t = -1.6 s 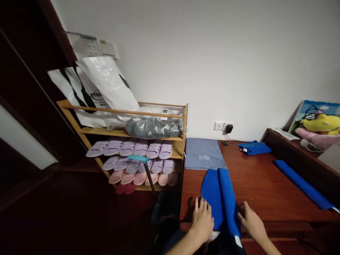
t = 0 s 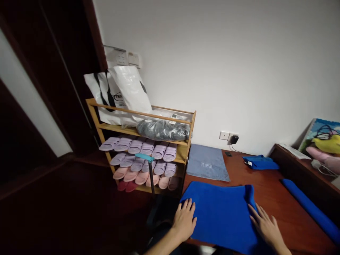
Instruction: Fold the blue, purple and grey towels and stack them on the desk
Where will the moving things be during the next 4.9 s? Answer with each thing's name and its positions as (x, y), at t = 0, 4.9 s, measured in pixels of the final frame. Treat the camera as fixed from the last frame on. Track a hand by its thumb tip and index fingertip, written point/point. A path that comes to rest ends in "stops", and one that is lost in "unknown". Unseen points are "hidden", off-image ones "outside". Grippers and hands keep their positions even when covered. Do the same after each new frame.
blue towel: (220, 214) (240, 204)
left hand: (198, 216)/(197, 202) (203, 207)/(207, 193)
right hand: (252, 216)/(250, 204) (294, 233)/(296, 218)

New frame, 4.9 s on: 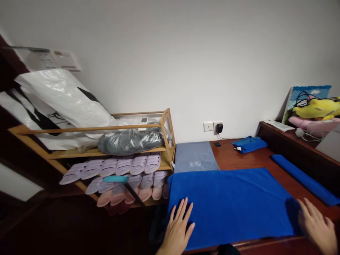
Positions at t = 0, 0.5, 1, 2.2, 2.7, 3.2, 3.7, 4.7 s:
blue towel: (232, 205) (231, 205) (233, 205) (232, 204) (229, 204) (260, 222) (208, 214) (206, 179)
left hand: (192, 221)/(194, 203) (190, 224)/(192, 205) (189, 224)/(192, 205) (217, 170)/(217, 169) (222, 168)/(221, 164) (209, 157)/(207, 153) (170, 149)/(166, 148) (173, 148)/(172, 146)

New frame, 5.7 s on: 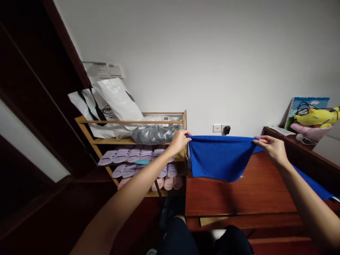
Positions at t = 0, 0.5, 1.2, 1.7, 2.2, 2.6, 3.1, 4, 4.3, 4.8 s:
blue towel: (220, 157) (217, 174) (214, 193) (210, 177) (209, 171) (210, 176) (210, 176) (214, 190) (213, 192) (216, 196)
grey towel with lettering: (189, 157) (189, 157) (189, 157) (189, 157) (189, 157) (189, 157) (189, 157) (206, 150) (206, 151) (209, 153)
left hand: (192, 140)/(193, 137) (179, 163)/(175, 162) (183, 177)/(178, 176) (191, 157)/(187, 158) (193, 157)/(195, 155) (200, 166)/(199, 159) (201, 190)/(202, 178) (200, 199)/(201, 193) (198, 177)/(198, 169) (196, 183)/(196, 179)

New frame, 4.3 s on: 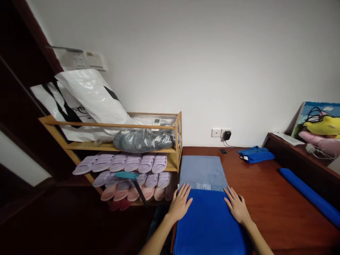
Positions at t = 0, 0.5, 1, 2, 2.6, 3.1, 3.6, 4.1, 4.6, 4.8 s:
blue towel: (209, 222) (212, 228) (215, 233) (221, 214) (221, 208) (208, 199) (204, 189) (204, 191) (207, 204) (205, 202)
grey towel with lettering: (202, 174) (206, 182) (206, 190) (206, 190) (206, 190) (206, 190) (206, 190) (203, 148) (207, 167) (207, 170)
left hand: (191, 197)/(192, 186) (189, 205)/(189, 198) unknown
right hand: (225, 199)/(224, 188) (237, 213)/(237, 205) (250, 218)/(251, 215) (276, 189)/(278, 198) (282, 183)/(278, 184) (232, 163)/(236, 166) (218, 167)/(219, 162) (214, 177)/(216, 169) (226, 188)/(223, 183) (225, 183)/(222, 179)

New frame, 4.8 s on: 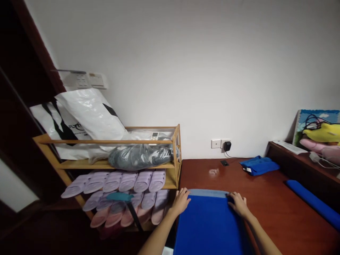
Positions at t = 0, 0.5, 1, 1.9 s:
blue towel: (209, 227) (210, 225) (222, 242) (211, 225)
left hand: (190, 197)/(192, 193) (185, 201)/(184, 199) (177, 216)/(176, 220) (194, 195)/(196, 189)
right hand: (230, 201)/(227, 196) (235, 204)/(238, 205) (277, 230)/(274, 224) (225, 195)/(225, 191)

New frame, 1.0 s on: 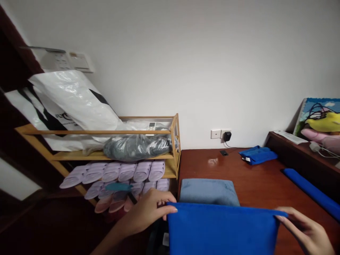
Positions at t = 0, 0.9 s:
blue towel: (223, 231) (210, 212)
left hand: (177, 208)/(175, 212) (193, 184)/(195, 179)
right hand: (277, 218)/(274, 211) (224, 184)/(224, 180)

